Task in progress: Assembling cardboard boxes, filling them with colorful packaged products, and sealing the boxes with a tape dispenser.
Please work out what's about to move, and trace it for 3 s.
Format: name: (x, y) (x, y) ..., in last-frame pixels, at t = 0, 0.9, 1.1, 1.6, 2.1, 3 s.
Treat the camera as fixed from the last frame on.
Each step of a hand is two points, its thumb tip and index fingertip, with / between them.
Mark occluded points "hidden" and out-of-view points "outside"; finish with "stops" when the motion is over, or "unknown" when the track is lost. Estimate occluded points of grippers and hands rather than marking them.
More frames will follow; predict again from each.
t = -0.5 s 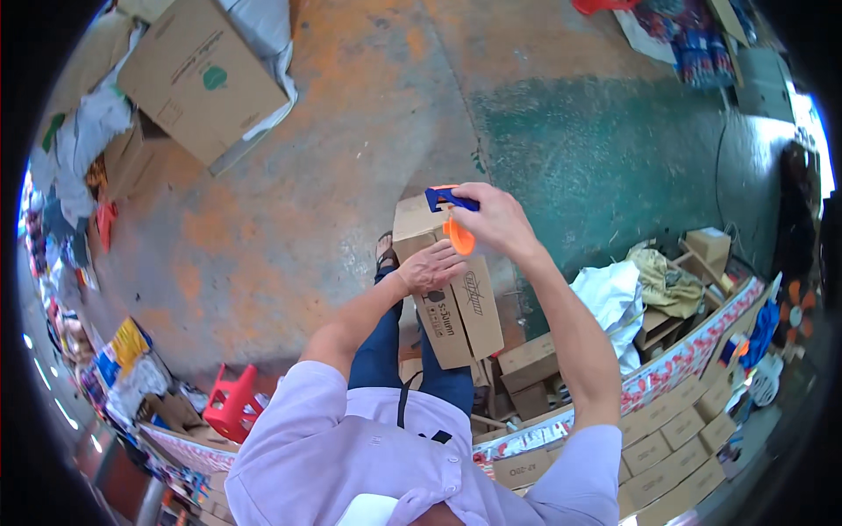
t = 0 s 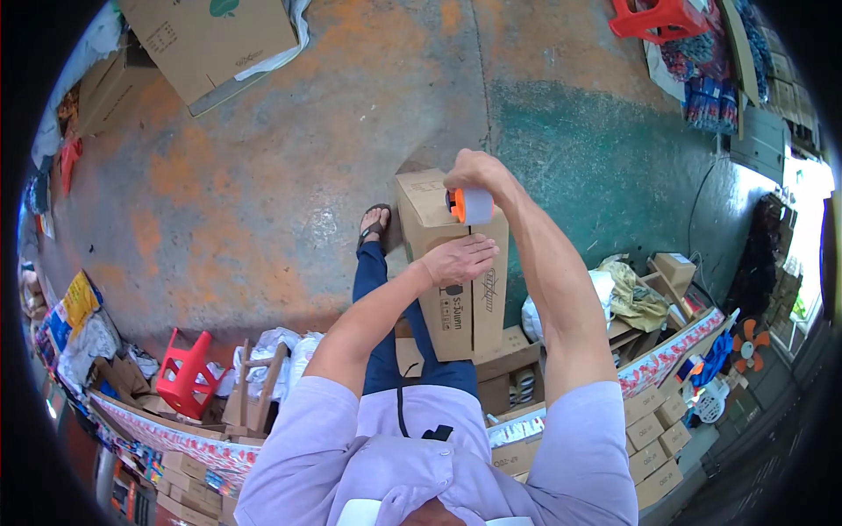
brown cardboard box with black logos: (455, 270) (458, 272) (458, 282) (451, 280) (456, 279) (471, 284)
orange and blue tape dispenser: (468, 204) (475, 327) (471, 350) (465, 371) (453, 376) (455, 368)
left hand: (477, 267)/(487, 260) (426, 374)/(435, 369) (430, 349)/(448, 339) (434, 345)/(458, 341) (432, 342)/(454, 344) (425, 337)/(452, 339)
right hand: (457, 182)/(462, 179) (467, 353)/(473, 335) (464, 372)/(469, 357) (455, 397)/(459, 383) (444, 397)/(447, 383) (441, 384)/(446, 372)

